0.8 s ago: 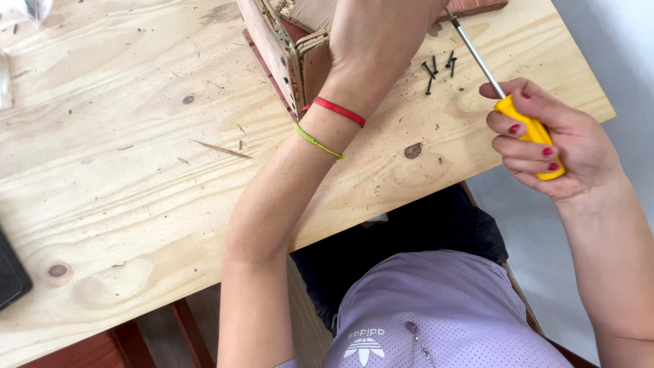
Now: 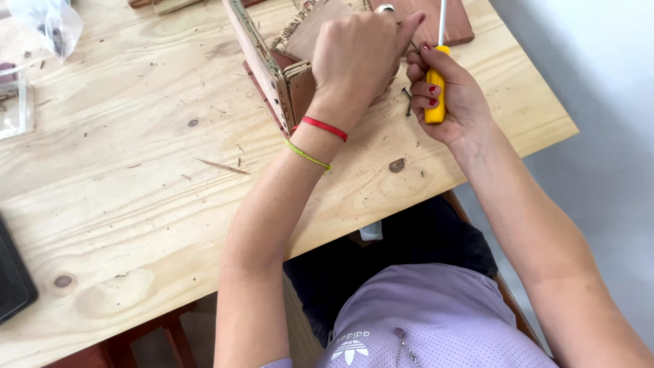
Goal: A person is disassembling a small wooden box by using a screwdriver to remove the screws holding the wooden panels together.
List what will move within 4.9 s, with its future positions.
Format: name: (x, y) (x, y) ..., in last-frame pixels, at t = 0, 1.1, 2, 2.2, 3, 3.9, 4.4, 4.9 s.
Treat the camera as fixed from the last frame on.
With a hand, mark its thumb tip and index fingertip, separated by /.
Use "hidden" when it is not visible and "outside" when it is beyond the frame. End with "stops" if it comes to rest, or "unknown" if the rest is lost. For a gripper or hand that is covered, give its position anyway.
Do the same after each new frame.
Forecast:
yellow-handled screwdriver: (438, 63) (435, 89) (446, 22) (393, 56) outside (467, 178) (455, 185) (472, 185)
partly disassembled wooden box: (286, 74) (288, 73) (297, 36) (304, 22) (311, 28) (317, 88) (323, 93) (328, 97)
light square plywood panel: (310, 31) (310, 31) (310, 31) (359, 12) outside (441, 50) stops
small brownish metal screw: (414, 46) (415, 62) hidden hidden (445, 83) stops
left hand: (417, 17)/(379, 42) (419, 31)/(370, 57) (405, 42)/(354, 61) (403, 53)/(355, 66) (408, 56)/(358, 58) (302, 86)/(263, 90) unknown
right hand: (421, 46)/(413, 56) (424, 52)/(446, 62) (421, 45)/(426, 15) (395, 72)/(371, 42) outside/(465, 9) (483, 200)/(458, 169) (467, 201)/(445, 174) (480, 198)/(465, 176)

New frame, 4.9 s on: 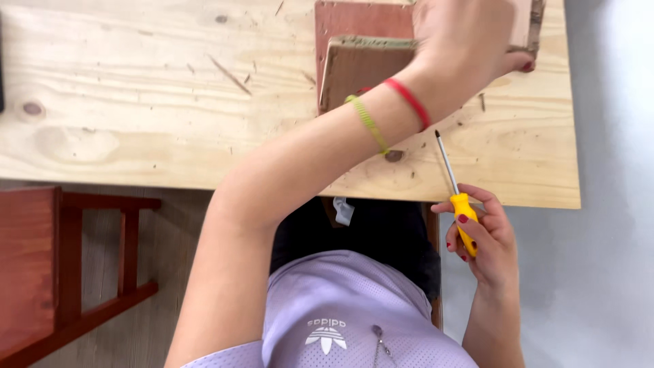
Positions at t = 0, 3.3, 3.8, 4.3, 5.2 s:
yellow-handled screwdriver: (460, 202) (444, 170) (443, 168) stops
partly disassembled wooden box: (368, 56) hidden hidden hidden (336, 66)
right hand: (460, 218)/(457, 191) (453, 179)/(445, 155) (465, 177)/(459, 154) (474, 184)/(475, 166) (462, 187)/(498, 172)

